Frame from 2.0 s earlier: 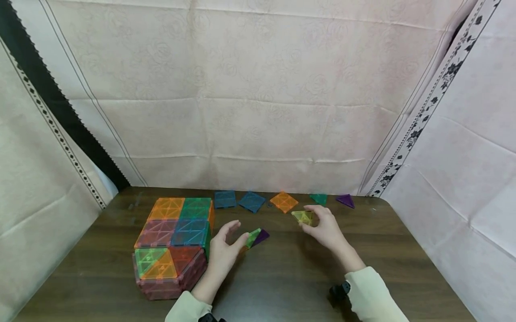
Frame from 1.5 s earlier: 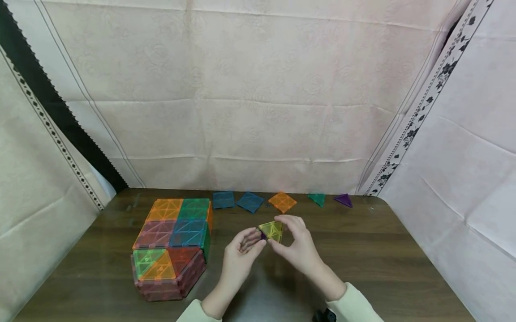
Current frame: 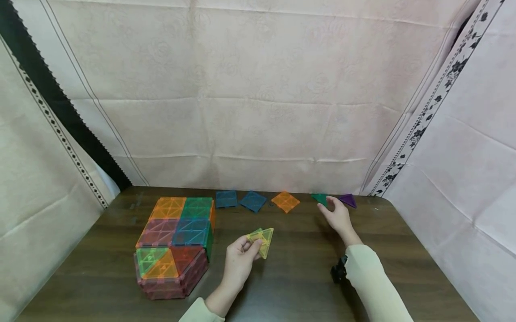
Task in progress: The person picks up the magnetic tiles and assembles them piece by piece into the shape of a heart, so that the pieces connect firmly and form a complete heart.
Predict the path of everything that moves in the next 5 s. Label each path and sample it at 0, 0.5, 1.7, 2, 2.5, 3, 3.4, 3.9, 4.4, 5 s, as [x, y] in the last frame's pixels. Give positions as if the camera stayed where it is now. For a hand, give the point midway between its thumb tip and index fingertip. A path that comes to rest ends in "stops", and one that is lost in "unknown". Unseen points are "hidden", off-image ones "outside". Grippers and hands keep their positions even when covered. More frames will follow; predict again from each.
yellow triangle tile: [264, 240] [266, 242] [267, 244] [267, 244] [268, 251] [272, 255] [269, 256] [266, 259] stops
dark green triangle tile: [320, 198] [319, 198] [316, 226] [315, 226] [308, 225] [285, 239] [279, 244] stops
left hand: [260, 239] [262, 239] [263, 242] [263, 242] [267, 247] [272, 250] [271, 251] [270, 253] [265, 254] [263, 256]
right hand: [321, 200] [317, 205] [313, 223] [313, 227] [303, 226] [280, 240] [276, 245] [274, 246] [288, 224] [338, 200]

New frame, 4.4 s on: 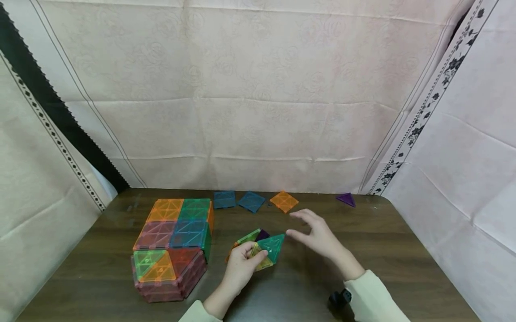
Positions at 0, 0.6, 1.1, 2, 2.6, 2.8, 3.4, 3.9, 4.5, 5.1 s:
yellow triangle tile: [260, 259] [261, 259] [260, 258] [260, 259] [261, 261] [261, 261] [261, 262] [260, 258] [249, 266] [247, 267]
dark green triangle tile: [272, 246] [273, 246] [274, 247] [274, 247] [274, 248] [275, 249] [276, 249] [278, 251] [266, 260] [262, 261]
purple triangle tile: [346, 199] [344, 198] [341, 200] [328, 234] [328, 233] [327, 233] [320, 237] [293, 255] [276, 260] [273, 262]
left hand: [264, 255] [262, 257] [262, 258] [261, 258] [262, 259] [262, 260] [264, 259] [271, 257] [258, 268] [255, 270]
right hand: [286, 224] [337, 199] [336, 201] [326, 235] [321, 236] [321, 236] [318, 235] [292, 255] [274, 260] [268, 261]

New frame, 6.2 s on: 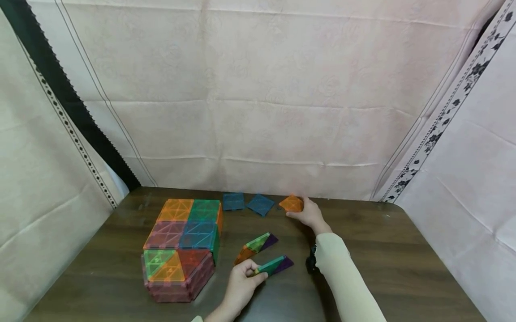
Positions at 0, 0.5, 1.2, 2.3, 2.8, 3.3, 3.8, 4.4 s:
yellow triangle tile: [256, 273] [259, 274] [264, 283] [264, 291] stops
dark green triangle tile: [272, 267] [276, 272] [282, 286] stops
purple triangle tile: [285, 264] [290, 272] [295, 291] stops
orange, green and purple tile strip: [258, 243] [258, 243] [258, 243] [258, 243] [258, 243] [258, 240] [262, 252] [265, 253]
orange square tile: [291, 205] [298, 212] [290, 259] [285, 267] stops
left hand: [265, 274] [267, 279] [272, 290] [263, 271] [250, 241] [258, 241] [272, 252] [278, 256]
right hand: [292, 203] [299, 210] [293, 258] [286, 267] stops

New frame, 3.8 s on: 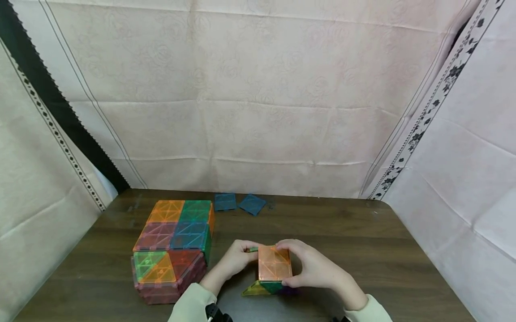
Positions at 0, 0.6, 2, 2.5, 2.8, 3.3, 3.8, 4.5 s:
blue square tile: [252, 205] [252, 205] [252, 205] [252, 205] [253, 205] [258, 214] stops
left hand: [264, 251] [269, 255] [253, 220] [257, 209] [256, 214] [255, 219] [257, 214] [256, 213]

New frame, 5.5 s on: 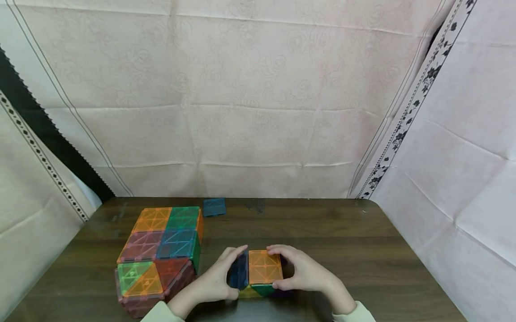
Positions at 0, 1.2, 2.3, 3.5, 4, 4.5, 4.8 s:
orange square tile: [265, 267] [239, 284] stops
blue square tile: [239, 270] [216, 284] [212, 289] stops
blue square tile: [214, 207] [214, 207] [214, 207] [258, 244] [257, 244] [266, 247] [272, 257]
left hand: [243, 267] [225, 282] [221, 286] stops
right hand: [268, 268] [239, 240] [219, 218] [267, 257] [255, 241] [262, 245] [267, 256]

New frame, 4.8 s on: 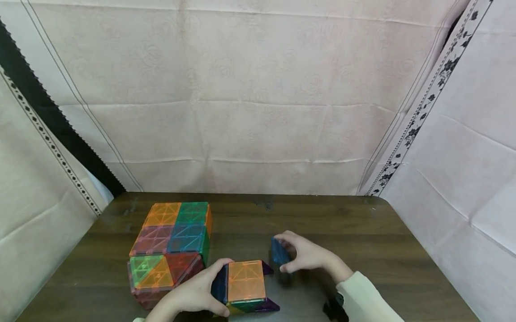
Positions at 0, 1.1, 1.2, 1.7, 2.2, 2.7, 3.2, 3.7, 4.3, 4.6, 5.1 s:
yellow triangle tile: [233, 309] [238, 310] [241, 306] [256, 291] hidden hidden hidden hidden hidden hidden hidden
dark green triangle tile: [246, 306] [252, 305] [255, 302] [269, 289] hidden hidden hidden hidden hidden hidden hidden
purple triangle tile: [267, 306] [269, 306] [271, 303] [283, 290] hidden hidden hidden hidden hidden hidden hidden
orange, green and purple tile strip: [267, 269] hidden hidden hidden hidden [268, 247] [268, 250] [266, 251] [267, 256] [266, 258] [264, 254]
orange square tile: [246, 281] [251, 279] [255, 278] [269, 266] [269, 262] [269, 268] [269, 270] [269, 274] [270, 281] [269, 284] [268, 277]
blue square tile: [219, 284] [224, 285] [227, 283] [243, 269] [244, 265] [244, 269] [242, 269] [241, 267] [242, 270] [241, 271] [240, 266]
blue square tile: [279, 253] [277, 280] [280, 279] [291, 268] [292, 262] [292, 264] [292, 265] [292, 267] [293, 274] [291, 267] [288, 257]
left hand: [232, 283] [232, 284] [236, 282] [249, 270] [250, 265] [251, 267] [252, 264] [247, 255] [248, 260] stops
right hand: [274, 253] [269, 278] [272, 276] [285, 266] [283, 260] [280, 256] [280, 259] [280, 261] [287, 255] [287, 256] [283, 250]

